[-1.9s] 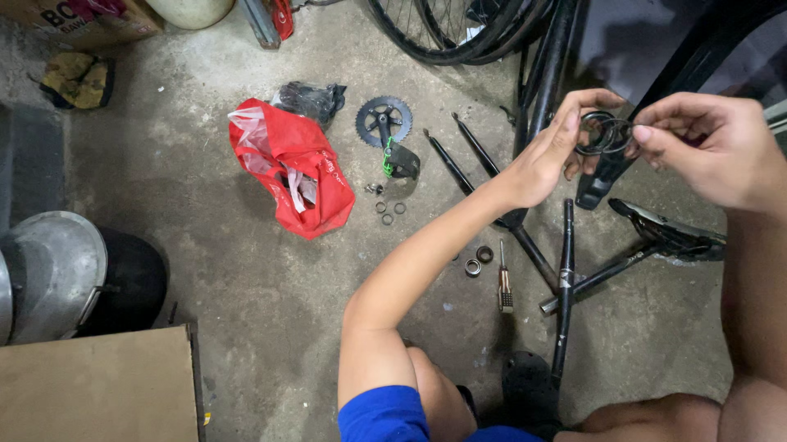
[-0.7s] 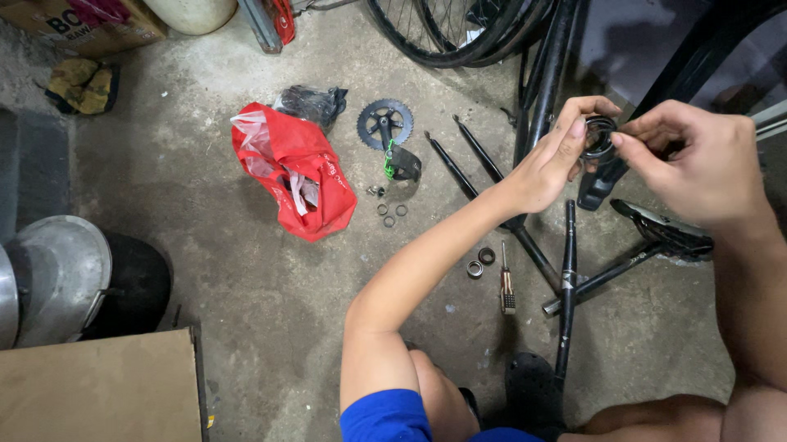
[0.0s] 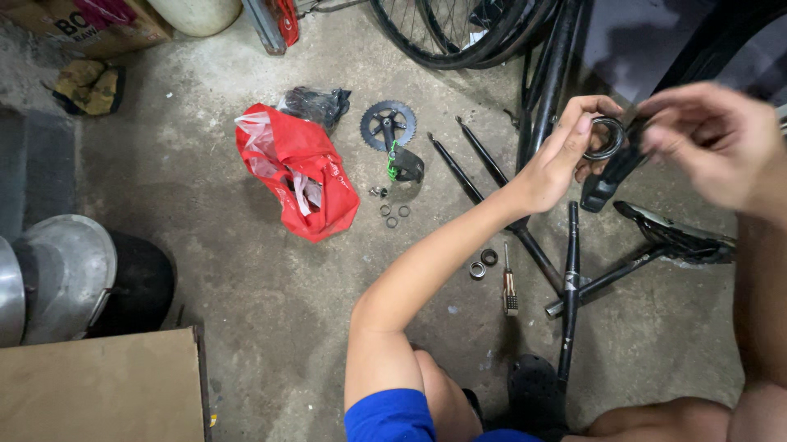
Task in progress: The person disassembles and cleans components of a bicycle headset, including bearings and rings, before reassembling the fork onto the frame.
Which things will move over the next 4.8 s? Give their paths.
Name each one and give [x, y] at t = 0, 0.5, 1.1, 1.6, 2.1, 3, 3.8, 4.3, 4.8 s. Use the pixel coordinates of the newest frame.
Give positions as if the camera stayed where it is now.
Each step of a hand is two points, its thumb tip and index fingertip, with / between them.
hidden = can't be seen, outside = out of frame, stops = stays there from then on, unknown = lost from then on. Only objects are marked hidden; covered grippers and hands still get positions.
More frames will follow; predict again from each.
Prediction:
black headset bearing cup: [601, 138] [603, 136] [600, 136] [600, 133] [603, 130] [611, 129] [617, 121] [629, 125] [608, 126]
thin black seal ring: [621, 125] [632, 116] [626, 120] [627, 119] [628, 113] [632, 111] [622, 120] [631, 124] [611, 124]
left hand: [584, 117]/[617, 109] [593, 120]/[612, 112] [596, 125]/[606, 108] [591, 117]/[601, 103] [597, 143]/[606, 108] [594, 133]/[600, 109] [604, 123]/[597, 104] [633, 139]/[630, 93] [616, 120]/[614, 105]
right hand: [650, 129]/[647, 108] [650, 136]/[642, 126] [622, 134]/[633, 129] [623, 136]/[630, 125] [624, 123]/[631, 114] [633, 128]/[633, 119] [647, 123]/[615, 112] [664, 110]/[638, 117] [641, 107]/[617, 118]

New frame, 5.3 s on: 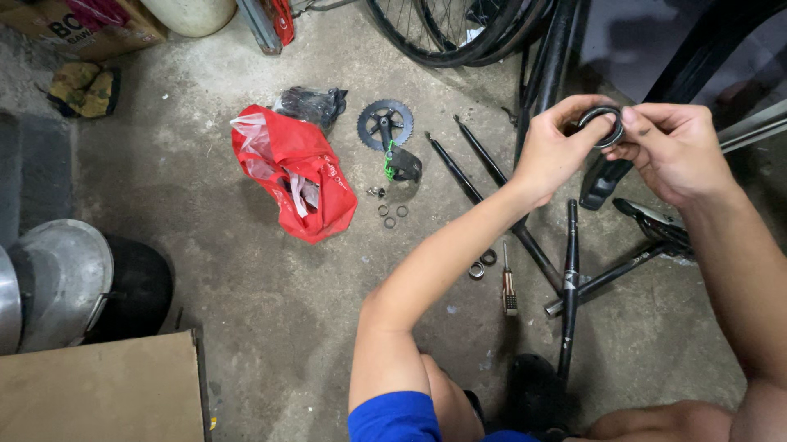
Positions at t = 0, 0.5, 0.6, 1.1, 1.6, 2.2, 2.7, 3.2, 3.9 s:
black headset bearing cup: [601, 126] [606, 112] [603, 113] [612, 109] [614, 107] [634, 105] [646, 108] [639, 119] [652, 124]
thin black seal ring: [604, 125] [608, 112] [605, 113] [613, 106] [615, 105] [636, 103] [647, 105] [640, 118] [654, 122]
left hand: [611, 118]/[614, 109] [610, 105]/[607, 96] [606, 112]/[600, 98] [609, 115]/[606, 98] [611, 114]/[609, 98] [625, 114]/[622, 99] [634, 112]/[631, 97] [631, 117]/[631, 98] [623, 119]/[637, 107]
right hand: [632, 114]/[613, 121] [634, 121]/[614, 112] [628, 116]/[609, 107] [623, 109]/[609, 101] [628, 108]/[614, 98] [638, 103]/[630, 86] [653, 102]/[639, 89] [662, 118]/[653, 98] [693, 109]/[662, 110]

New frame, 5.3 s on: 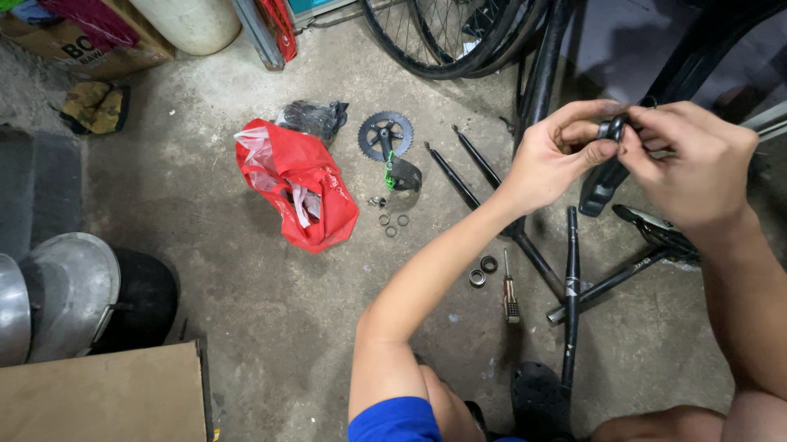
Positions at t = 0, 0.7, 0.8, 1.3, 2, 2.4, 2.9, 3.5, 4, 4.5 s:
thin black seal ring: [621, 125] [620, 121] [620, 122] [629, 126] [620, 128] [623, 129] [620, 139] [644, 139] [630, 139] [629, 141]
left hand: [609, 149]/[614, 111] [603, 134]/[604, 113] [599, 130]/[601, 110] [586, 113]/[595, 98] [577, 114]/[587, 99] [581, 116]/[592, 101] [578, 120]/[590, 107] [575, 115]/[587, 104] [578, 115]/[591, 99] [585, 117]/[604, 105]
right hand: [621, 127]/[634, 103] [624, 122]/[630, 101] [629, 117]/[636, 97] [647, 124]/[651, 114] [604, 147]/[622, 134] [619, 140]/[615, 138] [615, 150]/[618, 148] [624, 150]/[638, 145] [622, 143]/[626, 143] [618, 143]/[624, 140]

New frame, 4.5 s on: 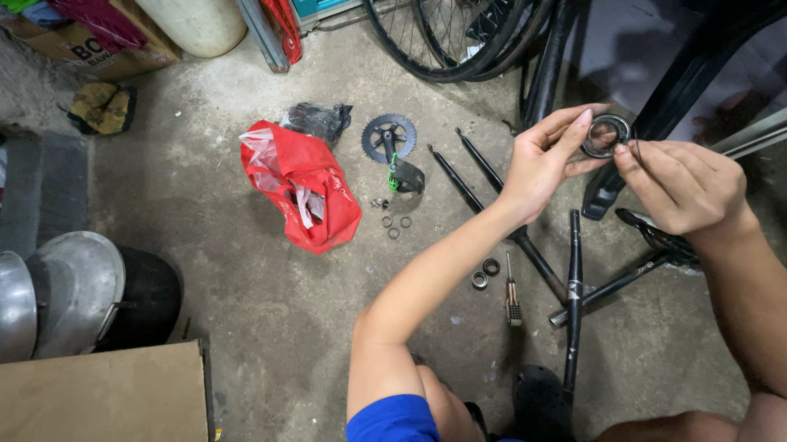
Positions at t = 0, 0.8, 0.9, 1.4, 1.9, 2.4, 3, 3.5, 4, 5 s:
left hand: [585, 121]/[604, 109] [588, 123]/[604, 113] [589, 122]/[605, 113] [591, 124]/[608, 115] [590, 124]/[608, 115] [588, 128]/[603, 112] [591, 132]/[606, 116] [585, 124]/[602, 114] [590, 131]/[603, 120] [598, 142]/[603, 121]
right hand: [617, 147]/[622, 144] [623, 147]/[623, 144] [625, 149]/[626, 148] [625, 149]/[625, 146] [626, 149]/[626, 147] [626, 153]/[625, 152] [627, 181]/[611, 160] [652, 146]/[646, 134] [629, 143]/[621, 132] [623, 140]/[622, 137]

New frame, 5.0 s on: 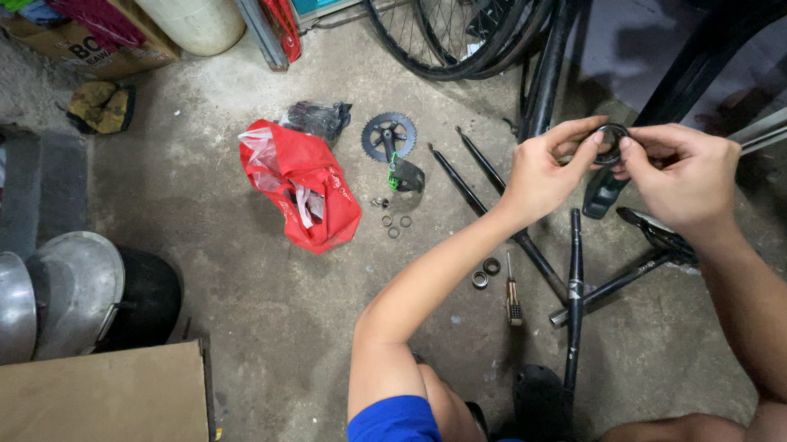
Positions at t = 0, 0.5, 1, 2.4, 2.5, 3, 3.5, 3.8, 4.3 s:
black headset bearing cup: [607, 144] [598, 141] [586, 131] [505, 113] [498, 117] [471, 156] [429, 205] [428, 208] [432, 217]
left hand: [600, 140]/[605, 119] [590, 135]/[594, 119] [568, 124]/[582, 113] [488, 107]/[497, 100] [483, 111]/[492, 104] [459, 146]/[469, 141] [424, 191]/[434, 191] [424, 195]/[433, 196] [428, 205]/[437, 207]
right hand: [625, 138]/[624, 136] [617, 141]/[611, 135] [659, 120]/[653, 92] [569, 123]/[572, 118] [557, 121]/[558, 122] [584, 121]/[570, 136] [492, 273]/[497, 263] [450, 300]/[450, 286] [433, 302]/[420, 295]

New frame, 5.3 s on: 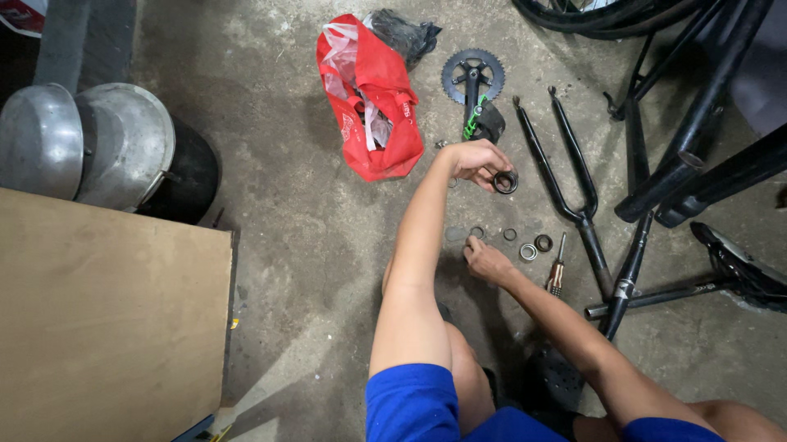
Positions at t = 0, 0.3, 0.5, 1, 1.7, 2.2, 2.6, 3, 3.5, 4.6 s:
black headset bearing cup: [504, 182] [503, 182] [505, 180] [511, 169] [640, 207] [727, 225] [746, 232] stops
caged ball bearing ring: [469, 252] [469, 250] [469, 250] [488, 225] [705, 247] [774, 235] [777, 234] [757, 232] stops
left hand: [506, 168]/[513, 172] [506, 169]/[513, 174] [506, 167]/[514, 171] [512, 152]/[518, 158] [638, 188]/[653, 190] [726, 206]/[747, 203] [743, 210]/[763, 210] [744, 211]/[764, 208] [737, 211]/[758, 208] [737, 215]/[755, 207]
right hand: [468, 260]/[468, 253] [464, 259]/[466, 249] [467, 263]/[469, 253] [491, 234]/[494, 230] [699, 277]/[706, 229] [755, 267]/[776, 221] [755, 260]/[783, 216] [747, 265]/[780, 221] stops

